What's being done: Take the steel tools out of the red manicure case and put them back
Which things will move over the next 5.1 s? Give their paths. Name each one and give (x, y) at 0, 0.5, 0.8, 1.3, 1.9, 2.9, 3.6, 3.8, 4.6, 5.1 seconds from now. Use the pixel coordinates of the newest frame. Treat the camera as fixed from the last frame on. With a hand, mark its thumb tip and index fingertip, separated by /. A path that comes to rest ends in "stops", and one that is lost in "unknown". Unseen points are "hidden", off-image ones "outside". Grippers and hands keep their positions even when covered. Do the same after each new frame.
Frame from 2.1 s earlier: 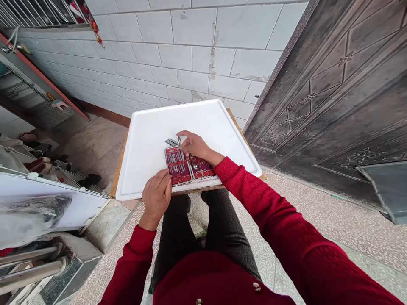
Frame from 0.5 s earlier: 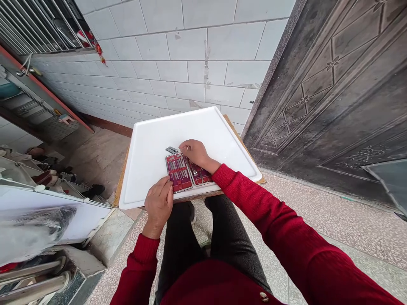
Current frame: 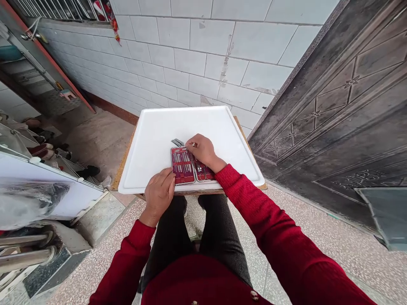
large steel nail clipper: (191, 151) (192, 158) (194, 161) (198, 166) stops
small steel nail clipper: (179, 141) (179, 141) (179, 141) (179, 141) (177, 141) (177, 140) (187, 168) (188, 173) (182, 176) (180, 181)
right hand: (188, 145)/(186, 147) (184, 155)/(183, 153) (185, 162)/(184, 158) (179, 144)/(180, 148) (180, 143)/(179, 142) (178, 146)/(178, 142) (191, 171)/(191, 173) (192, 178)/(192, 178) (184, 180)/(185, 181) (179, 182)/(180, 186)

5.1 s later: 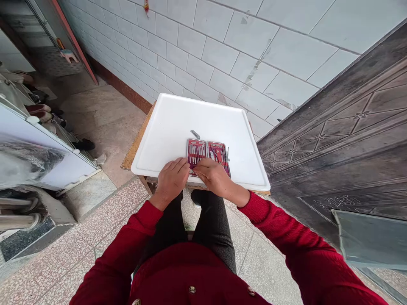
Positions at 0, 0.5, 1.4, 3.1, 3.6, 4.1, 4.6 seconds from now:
small steel nail clipper: (195, 134) (195, 134) (193, 133) (193, 132) (201, 158) (201, 165) (196, 169)
right hand: (193, 172)/(191, 176) (200, 134)/(199, 134) (192, 136)/(194, 135) (193, 135)/(194, 133) (206, 163)/(203, 162) (207, 169)/(205, 170) (200, 168)/(199, 171)

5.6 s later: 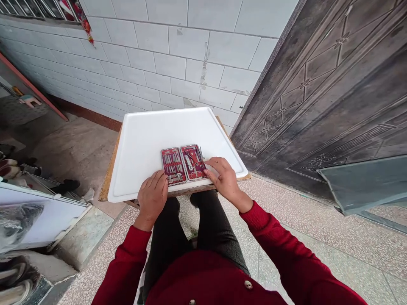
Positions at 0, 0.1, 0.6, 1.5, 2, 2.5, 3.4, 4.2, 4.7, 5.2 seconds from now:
left hand: (165, 181)/(168, 176) (165, 181)/(168, 175) (166, 181)/(169, 175) (154, 170)/(157, 167) (157, 174)/(158, 169) (156, 170)/(158, 168) (151, 131)/(154, 141) (145, 129)/(154, 132) (163, 141)/(162, 140) (165, 149)/(169, 150)
right hand: (203, 171)/(201, 164) (207, 172)/(205, 166) (204, 173)/(202, 166) (197, 167)/(193, 162) (210, 176)/(208, 178) (211, 175)/(208, 177) (207, 148)/(208, 153) (190, 150)/(190, 150) (191, 148)/(193, 149) (193, 148)/(193, 148)

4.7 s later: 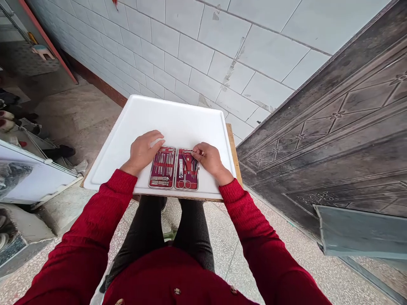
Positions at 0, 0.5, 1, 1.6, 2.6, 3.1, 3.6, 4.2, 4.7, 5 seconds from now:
large steel nail clipper: (181, 168) (181, 168) (181, 168) (181, 168) (207, 171) hidden hidden (206, 173) stops
steel tweezers: (189, 151) (189, 152) (206, 149) stops
steel cuticle nipper: (187, 164) (187, 164) (187, 164) (187, 164) (187, 164) (187, 164) (189, 164) (191, 159) (193, 139) (192, 139)
left hand: (164, 140)/(164, 137) (164, 147)/(169, 149) (164, 147)/(168, 152) (165, 142)/(164, 148) (155, 136)/(154, 137) (164, 169)/(165, 158) (161, 173)/(165, 164) stops
right hand: (193, 154)/(195, 156) (195, 155)/(195, 154) (206, 150)/(209, 152) (179, 171)/(190, 176) (209, 175)/(215, 182) (197, 163)/(201, 166) (197, 160)/(199, 162) (194, 153)/(196, 155) (199, 133)/(201, 135) (196, 150)/(197, 152)

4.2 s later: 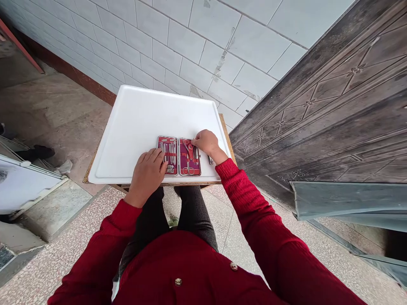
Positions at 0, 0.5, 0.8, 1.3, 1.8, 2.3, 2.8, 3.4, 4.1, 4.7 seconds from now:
steel cuticle nipper: (190, 148) (190, 129) stops
small steel scissors: (188, 167) (188, 167) (188, 167) (190, 166) (192, 173) (208, 137) (194, 130) stops
flat steel nail file: hidden (196, 154) (196, 154) (196, 154) (196, 154) (196, 154) (197, 149) (198, 137) (196, 127) (196, 127)
right hand: (193, 142)/(195, 144) (195, 123)/(197, 125) (195, 139)/(196, 141) (194, 168)/(193, 168) (198, 175)/(198, 178) (211, 144)/(212, 144) (197, 142)/(202, 147) (194, 130)/(201, 133) (195, 147)/(198, 151) (195, 153)/(195, 153)

